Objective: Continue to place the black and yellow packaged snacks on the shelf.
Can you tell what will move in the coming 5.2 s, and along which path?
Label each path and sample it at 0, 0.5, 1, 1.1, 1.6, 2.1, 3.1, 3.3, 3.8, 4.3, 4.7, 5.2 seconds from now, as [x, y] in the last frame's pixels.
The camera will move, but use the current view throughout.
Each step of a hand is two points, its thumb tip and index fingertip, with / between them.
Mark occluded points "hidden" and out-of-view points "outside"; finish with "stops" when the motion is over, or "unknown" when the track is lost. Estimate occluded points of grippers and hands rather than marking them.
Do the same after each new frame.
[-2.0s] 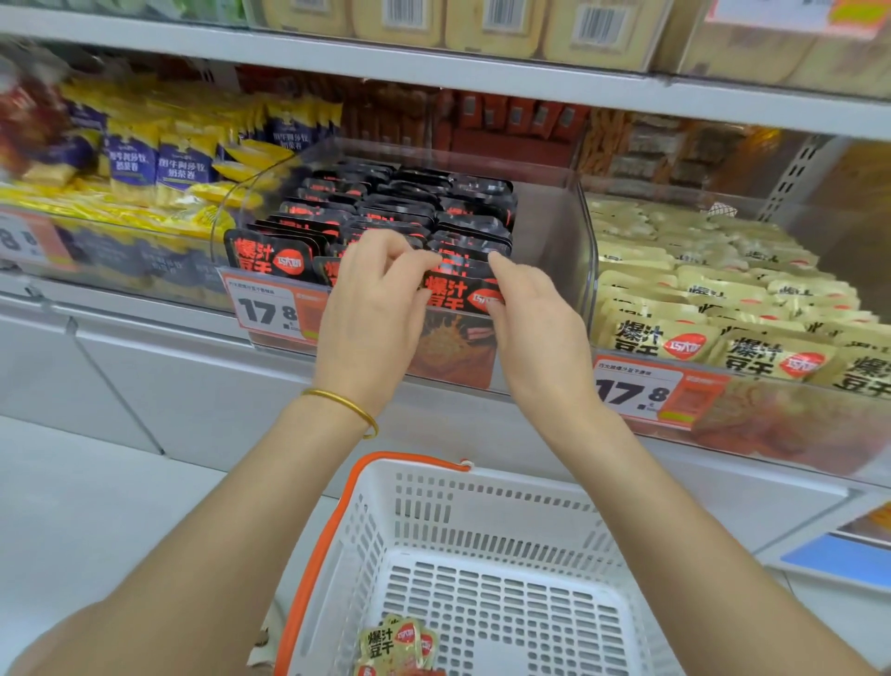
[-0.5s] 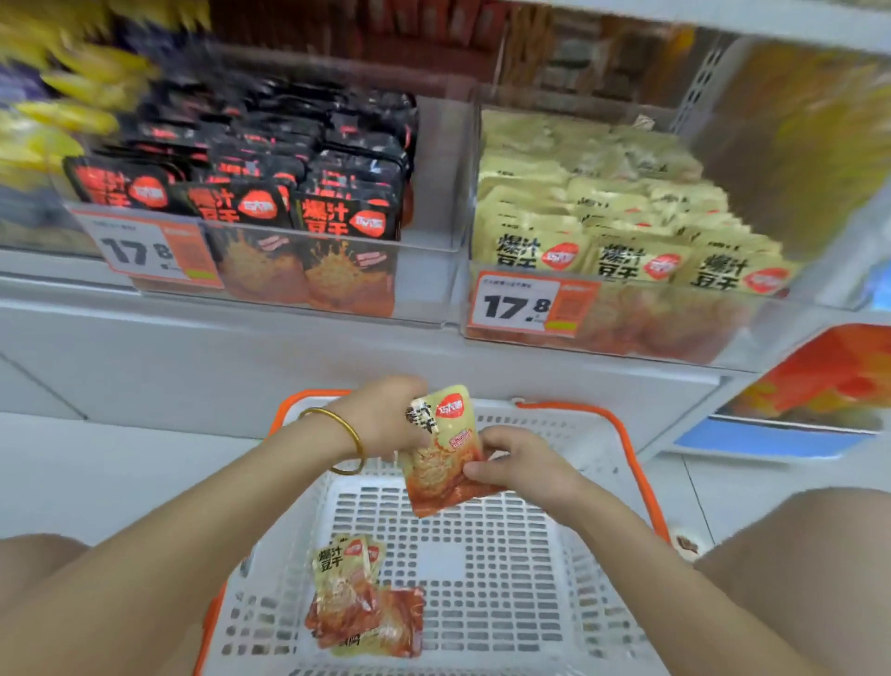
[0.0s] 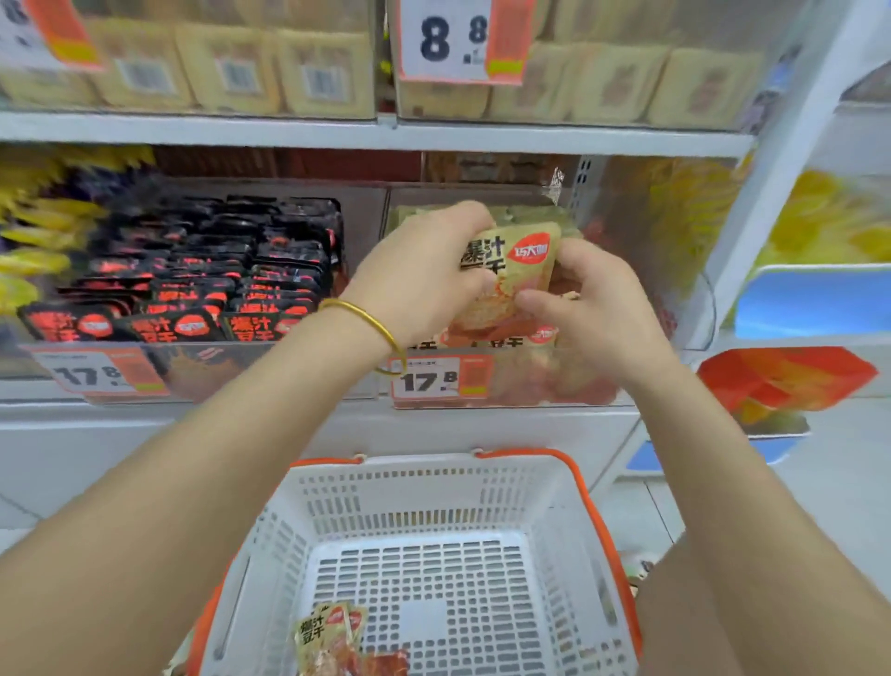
yellow dried tofu snack packet: [504, 279] [537, 299] [522, 337] [520, 343] [526, 352] stops
yellow dried tofu snack packet: [323, 644] [323, 644] [323, 644] [323, 644] [323, 644] [325, 656] [531, 449] [629, 308] [619, 324] [600, 354] stops
left hand: [497, 264]/[492, 231] [537, 281]/[533, 257] [524, 310]/[512, 284] [520, 320]/[509, 296] [406, 480]/[407, 465] [324, 543]/[333, 526] [528, 388]/[520, 396] [630, 252]/[634, 252] [609, 277]/[604, 264] [557, 372]/[555, 356] [370, 539]/[373, 528] [350, 562]/[356, 549]
right hand: [516, 299]/[511, 269] [550, 274]/[553, 249] [528, 323]/[536, 306] [522, 327]/[524, 307] [449, 460]/[441, 457] [355, 645]/[346, 583] [562, 408]/[564, 401] [660, 274]/[662, 259] [643, 288]/[633, 273] [626, 358]/[620, 347] [408, 609]/[400, 587] [400, 655]/[397, 657]

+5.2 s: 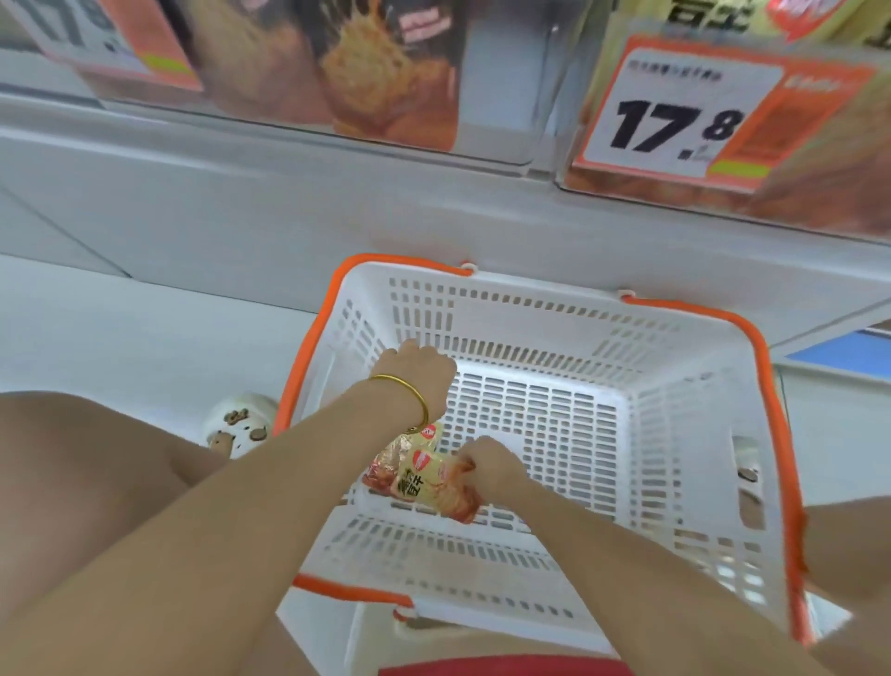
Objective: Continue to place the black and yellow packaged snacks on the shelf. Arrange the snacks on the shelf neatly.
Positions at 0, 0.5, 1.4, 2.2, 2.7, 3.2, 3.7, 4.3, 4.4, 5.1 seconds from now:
yellow dried tofu snack packet: [436, 484] [793, 343] outside outside outside outside outside outside stops
left hand: [433, 386]/[439, 373] [706, 333]/[696, 308] outside outside outside outside outside outside [756, 221]/[747, 197] [397, 360]/[396, 352]
right hand: [467, 477]/[466, 480] [747, 348]/[740, 317] outside outside outside outside outside outside [844, 224]/[826, 168] [422, 458]/[423, 412]

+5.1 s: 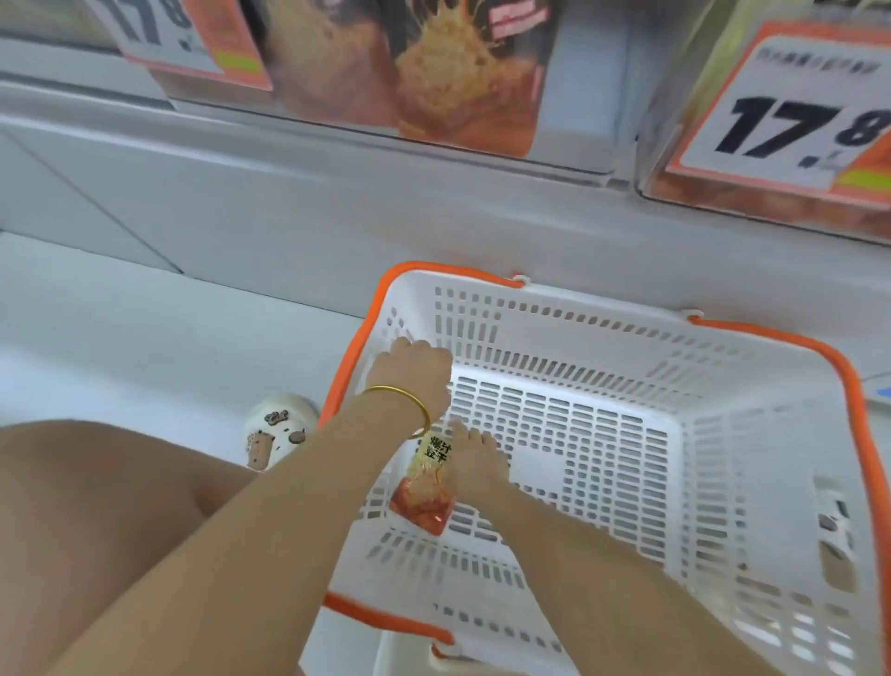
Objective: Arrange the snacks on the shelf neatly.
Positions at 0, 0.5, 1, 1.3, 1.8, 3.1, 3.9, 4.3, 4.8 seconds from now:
yellow dried tofu snack packet: [427, 482] [519, 412] hidden hidden hidden outside outside outside outside
left hand: [440, 372]/[440, 363] [508, 362]/[511, 348] unknown
right hand: [456, 472]/[459, 424] [530, 381]/[542, 384] unknown

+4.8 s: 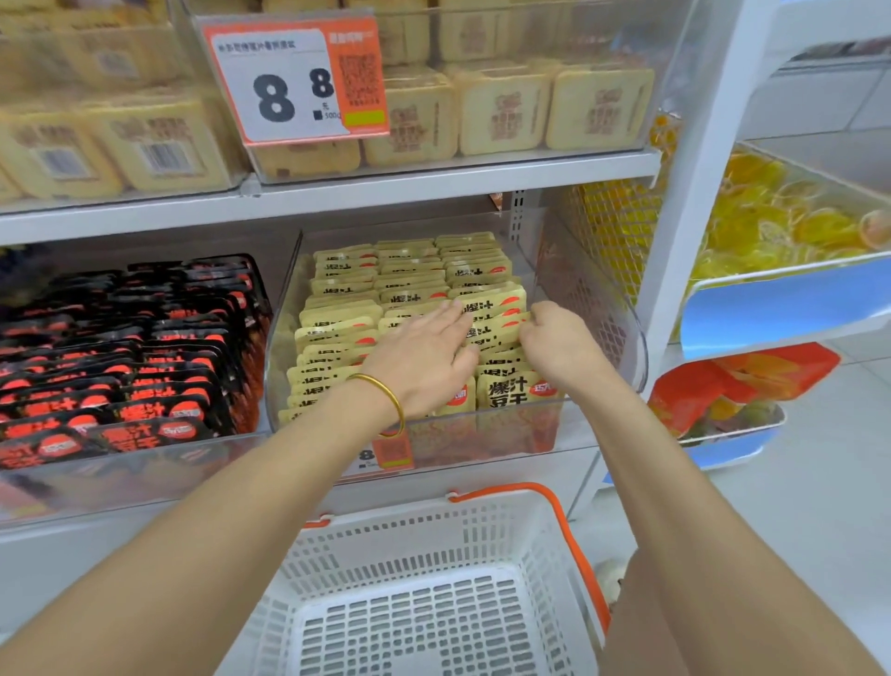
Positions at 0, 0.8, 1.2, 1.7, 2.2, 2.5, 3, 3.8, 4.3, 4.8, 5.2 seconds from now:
clear plastic bin of yellow snack packets: [445, 348] [445, 348] [445, 348] [445, 348] [445, 348] [445, 348] [445, 348] [445, 348] [445, 348] [447, 347] [435, 315]
left hand: [473, 341]/[473, 304] [431, 303]/[420, 268] [423, 289]/[407, 255] [428, 273]/[417, 241] [393, 276]/[372, 250] [390, 280]/[365, 255] [401, 315]/[383, 281] [434, 345]/[423, 306] [429, 384]/[422, 371] [402, 408]/[401, 417] [389, 363]/[394, 371]
right hand: [530, 322]/[525, 329] [497, 275]/[500, 283] [486, 270]/[488, 285] [489, 258]/[496, 254] [444, 265]/[476, 236] [445, 274]/[470, 243] [433, 313]/[468, 277] [458, 333]/[471, 298] [467, 388]/[472, 391] [478, 427]/[480, 418] [465, 391]/[465, 378]

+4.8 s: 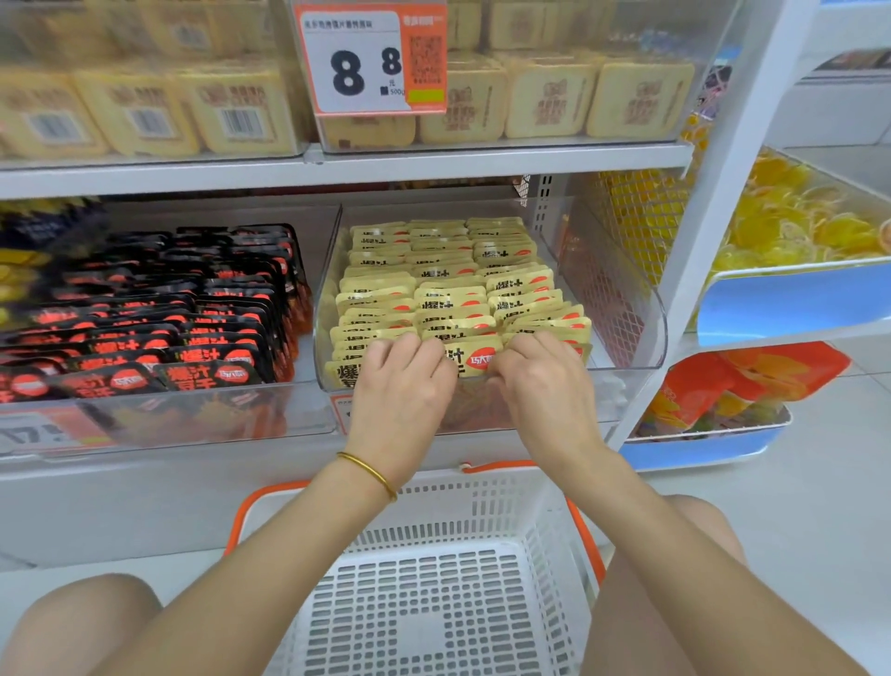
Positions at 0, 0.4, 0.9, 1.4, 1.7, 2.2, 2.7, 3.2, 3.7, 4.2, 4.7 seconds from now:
clear plastic bin of yellow snack packets: [476, 318] [467, 289] [470, 289] [461, 291] stops
left hand: [433, 369]/[433, 376] [424, 328]/[428, 335] [430, 327]/[434, 340] [500, 276]/[495, 269] [503, 283]/[501, 269] [496, 279]/[492, 297] [507, 271]/[505, 289] [504, 266]/[502, 283] [499, 275]/[505, 282] [507, 281]/[507, 262] [240, 272]/[239, 255]
right hand: [501, 393]/[505, 383] [490, 360]/[491, 347] [497, 362]/[496, 349] [580, 248]/[580, 243] [559, 279]/[556, 296] [553, 286]/[549, 302] [555, 272]/[548, 310] [568, 270]/[562, 294] [542, 274]/[528, 289] [536, 281]/[533, 284] [303, 291]/[289, 249]

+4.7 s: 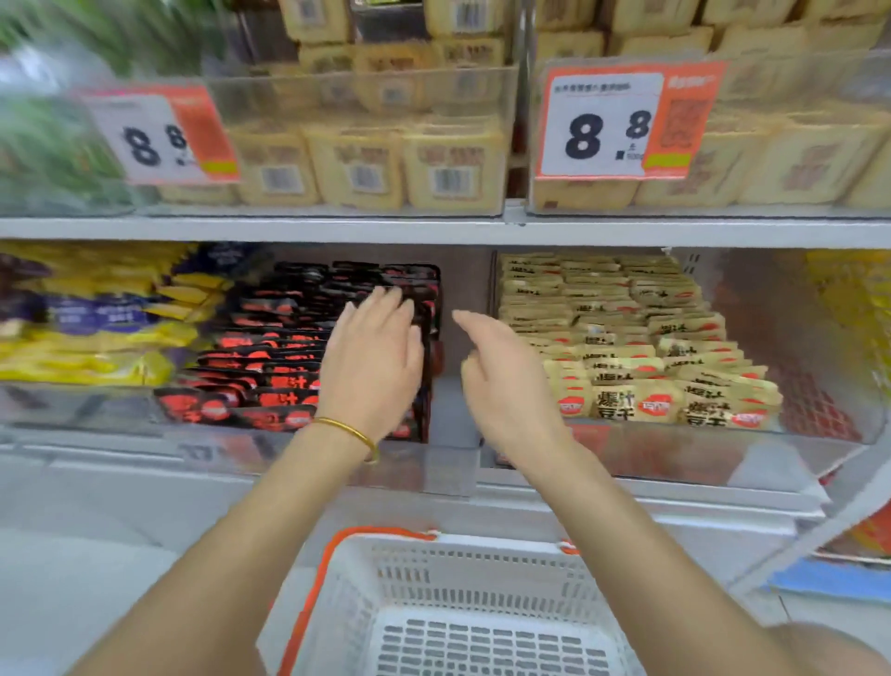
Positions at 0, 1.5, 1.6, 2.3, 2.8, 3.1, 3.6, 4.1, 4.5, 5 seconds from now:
clear plastic bin of black snack packets: [334, 365] [334, 365] [334, 365] [334, 365] [334, 365] [334, 365] [334, 365] [322, 362] [330, 362] [333, 336]
left hand: [409, 325]/[401, 303] [342, 286]/[339, 262] [339, 284]/[337, 260] [311, 303]/[309, 278] [287, 335]/[288, 304] [257, 351]/[267, 319] [271, 371]/[286, 330] [267, 437]/[271, 435] [269, 435]/[279, 440] [291, 388]/[296, 400]
right hand: [469, 351]/[456, 304] [400, 284]/[423, 282] [395, 287]/[423, 282] [366, 308]/[413, 280] [325, 343]/[374, 309] [278, 370]/[311, 333] [284, 381]/[315, 340] [354, 437]/[349, 429] [360, 474]/[352, 462] [366, 430]/[360, 417]

